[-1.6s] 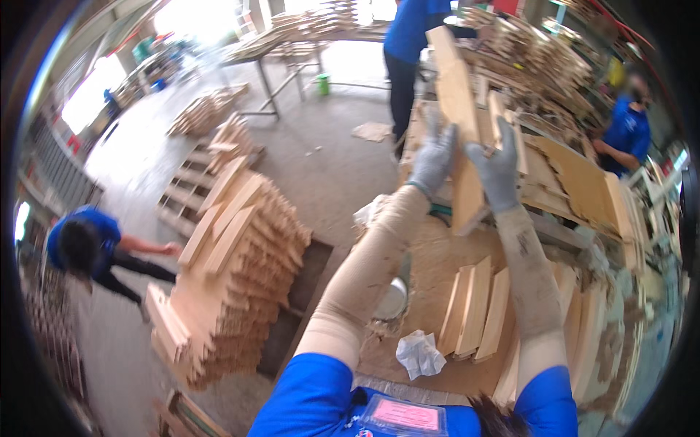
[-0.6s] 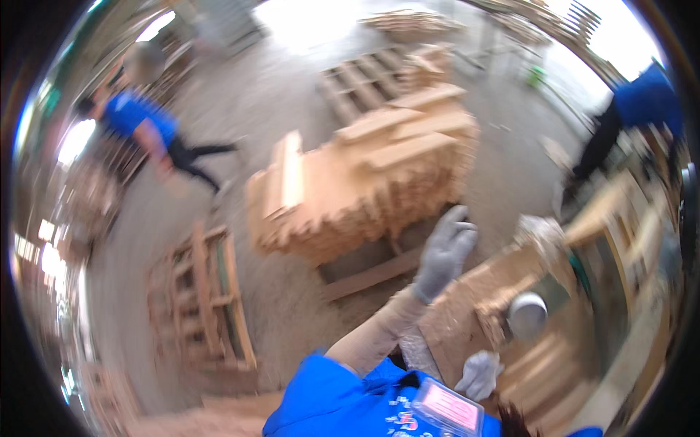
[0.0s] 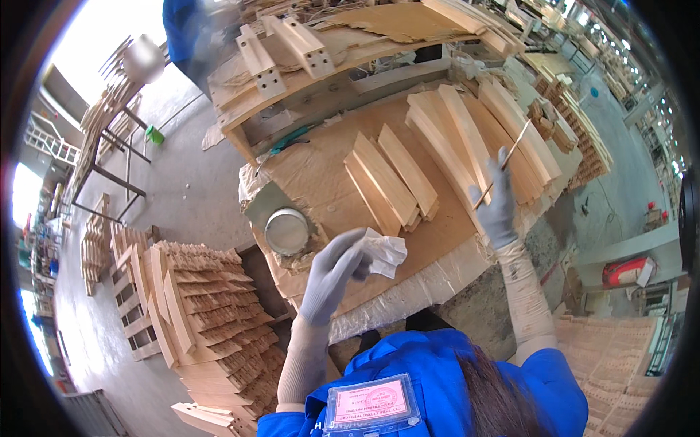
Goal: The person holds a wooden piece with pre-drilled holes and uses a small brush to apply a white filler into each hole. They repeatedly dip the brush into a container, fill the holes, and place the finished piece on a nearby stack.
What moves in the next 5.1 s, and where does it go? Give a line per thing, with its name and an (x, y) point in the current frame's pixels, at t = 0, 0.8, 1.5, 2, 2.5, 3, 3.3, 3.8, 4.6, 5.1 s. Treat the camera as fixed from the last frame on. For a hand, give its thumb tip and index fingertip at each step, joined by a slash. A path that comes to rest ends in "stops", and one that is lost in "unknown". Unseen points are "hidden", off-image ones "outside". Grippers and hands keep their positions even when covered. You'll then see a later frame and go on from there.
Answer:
thin wooden brush: (503, 163) (457, 149) (504, 147) (510, 126) (523, 147) (488, 137) (476, 180) (475, 121) (513, 155) (507, 148)
short wooden piece with oval side hole: (385, 178) (398, 177) (414, 165) (442, 137) (464, 135) (414, 131) (377, 122) (406, 97) (427, 80) (434, 78)
long curved wooden piece with drilled end: (466, 137) (466, 137) (474, 145) (469, 103) (485, 94) (433, 104) (395, 95) (411, 72) (441, 66) (444, 61)
left hand: (357, 249)/(362, 233) (388, 170)/(400, 151) (399, 177)/(394, 159) (457, 159)/(452, 153) (492, 168)/(477, 142) (446, 157)/(441, 136) (420, 150)/(403, 119) (443, 119)/(421, 95) (421, 91)/(427, 71) unknown
right hand: (474, 185)/(488, 158) (443, 182)/(450, 156) (481, 163)/(497, 139) (479, 145)/(506, 116) (494, 169)/(511, 135) (465, 170)/(474, 131) (452, 182)/(460, 141) (472, 155)/(463, 125) (482, 151)/(481, 100) (480, 134)/(478, 93)

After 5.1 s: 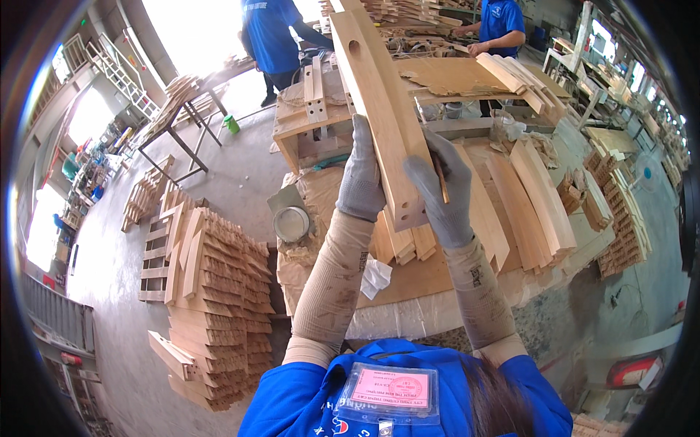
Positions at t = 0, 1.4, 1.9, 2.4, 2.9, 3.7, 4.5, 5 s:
thin wooden brush: (441, 178) (306, 236) (314, 252) (315, 258) (312, 262) (306, 257) (331, 228) (290, 222)
short wooden piece with oval side hole: (377, 118) (237, 199) (256, 189) (259, 198) (260, 198) (246, 200) (232, 199) (246, 202)
long curved wooden piece with drilled end: (400, 106) (242, 185) (262, 178) (268, 192) (269, 196) (256, 197) (241, 193) (257, 194)
right hand: (407, 161)/(420, 131) (297, 237)/(301, 236) (304, 249)/(307, 246) (316, 258)/(315, 253) (312, 262)/(312, 256) (319, 266)/(313, 261) (345, 222)/(341, 231) (310, 205)/(309, 211)

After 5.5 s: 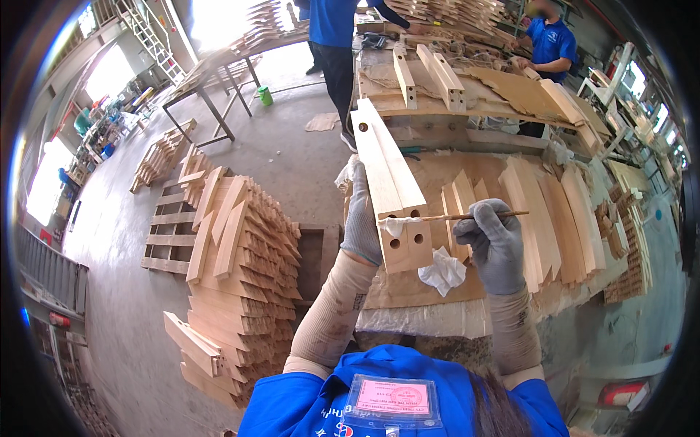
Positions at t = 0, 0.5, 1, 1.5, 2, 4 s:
thin wooden brush: (454, 217) (455, 234) (458, 247) (463, 214) (471, 235) (424, 234)
short wooden piece with oval side hole: (378, 182) (373, 180) (363, 178) (361, 180) (361, 181) (292, 188)
long curved wooden piece with drilled end: (397, 175) (392, 171) (383, 170) (384, 170) (385, 171) (311, 172)
left hand: (357, 169)/(393, 164) (351, 164)/(392, 160) (340, 162)/(380, 154) (344, 164)/(382, 157) (341, 161)/(385, 154) (267, 188)/(322, 182)
right hand: (483, 207)/(476, 210) (482, 222)/(472, 224) (490, 226)/(481, 230) (499, 205)/(489, 205) (504, 243)/(500, 235) (416, 225)/(419, 230)

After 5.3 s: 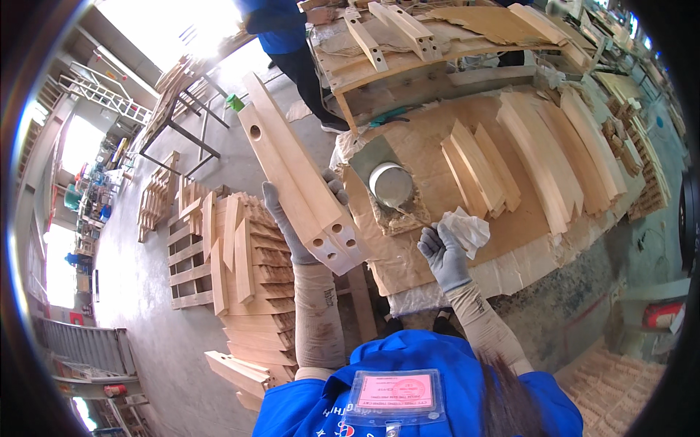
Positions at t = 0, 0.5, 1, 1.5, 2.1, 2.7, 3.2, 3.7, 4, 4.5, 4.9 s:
thin wooden brush: (416, 220) (450, 189) (469, 194) (492, 223) (496, 219) (494, 223) (505, 230) (483, 248) (490, 217) (489, 231) (473, 240)
short wooden piece with oval side hole: (288, 187) (302, 175) (329, 170) (342, 176) (341, 174) (332, 178) (333, 176) (326, 173) (325, 172) (327, 170) (333, 166)
long curved wooden piece with drilled end: (305, 170) (319, 156) (353, 149) (370, 153) (371, 150) (363, 155) (361, 153) (355, 151) (352, 151) (355, 149) (359, 147)
left hand: (260, 187)/(319, 165) (272, 163)/(326, 149) (296, 146)/(356, 132) (307, 145)/(368, 127) (296, 140)/(371, 121) (292, 141)/(361, 128) (290, 143)/(359, 127) (282, 143)/(358, 125) (284, 138)/(350, 123) (284, 136)/(348, 121) (282, 138)/(351, 118)
right hand: (443, 226)/(436, 224) (492, 175)/(477, 179) (510, 169)/(493, 174) (525, 230)/(524, 223) (548, 227)/(543, 221) (549, 232)/(539, 224) (538, 238)/(533, 232) (523, 253)/(520, 244) (541, 217)/(531, 212) (542, 221)/(531, 216) (503, 247)/(499, 240)

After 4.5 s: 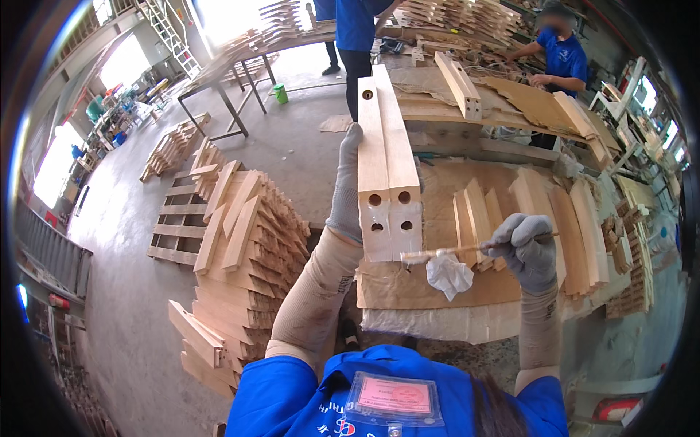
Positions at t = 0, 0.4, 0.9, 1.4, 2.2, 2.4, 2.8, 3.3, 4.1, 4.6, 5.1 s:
thin wooden brush: (479, 247) (466, 250) (464, 248) (466, 250) (465, 259) (490, 224) (476, 222) (465, 224) (461, 200) (436, 218) (428, 238)
short wooden piece with oval side hole: (373, 166) (376, 167) (377, 168) (374, 167) (374, 167) (375, 170) (372, 171) (370, 167) (347, 177) (325, 188) (324, 187)
long curved wooden piece with drilled end: (399, 158) (401, 159) (403, 160) (401, 160) (400, 160) (398, 160) (387, 158) (385, 156) (363, 170) (341, 182) (340, 182)
left hand: (354, 128)/(401, 138) (350, 129)/(401, 137) (357, 132)/(399, 133) (348, 131)/(401, 141) (351, 132)/(399, 138) (359, 135)/(396, 140) (364, 146)/(390, 147) (363, 144)/(386, 145) (336, 152)/(365, 154) (313, 168)/(341, 171) (309, 166)/(337, 170)
right hand: (521, 248)/(513, 244) (487, 261)/(486, 255) (485, 258)/(483, 251) (503, 255)/(499, 250) (502, 256)/(496, 246) (522, 235)/(519, 219) (463, 231)/(467, 215) (449, 227)/(455, 216) (461, 196)/(456, 196) (427, 212)/(425, 217) (442, 241)/(435, 240)

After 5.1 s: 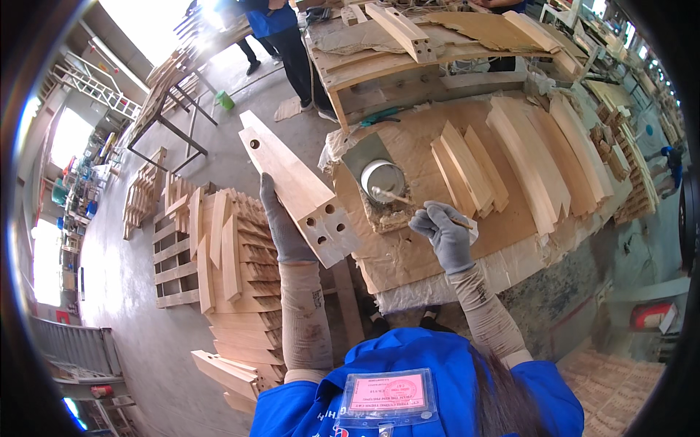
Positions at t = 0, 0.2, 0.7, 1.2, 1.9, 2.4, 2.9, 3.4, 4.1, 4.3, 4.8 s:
thin wooden brush: (420, 206) (429, 193) (449, 185) (462, 225) (491, 197) (487, 193) (499, 193) (477, 213) (466, 214) (469, 220) (463, 216)
short wooden piece with oval side hole: (287, 193) (292, 192) (304, 186) (327, 163) (330, 159) (330, 156) (317, 157) (317, 163) (310, 162) (305, 163) (307, 169)
long curved wooden piece with drilled end: (303, 181) (308, 180) (318, 173) (338, 148) (344, 143) (344, 140) (331, 142) (333, 147) (325, 147) (319, 149) (326, 153)
left hand: (262, 178)/(296, 168) (271, 178)/(301, 165) (291, 167)/(322, 156) (312, 145)/(335, 132) (313, 137)/(338, 124) (316, 135)/(339, 122) (301, 133)/(331, 121) (297, 136)/(331, 126) (292, 136)/(321, 125) (286, 138)/(317, 126) (270, 152)/(323, 140)
right hand: (435, 205)/(428, 206) (444, 192)/(439, 192) (462, 184)/(457, 180) (460, 228)/(458, 219) (518, 191)/(503, 190) (478, 190)/(472, 184) (510, 182)/(501, 183) (459, 215)/(457, 213) (448, 212)/(444, 214) (465, 211)/(457, 215) (506, 207)/(485, 205)

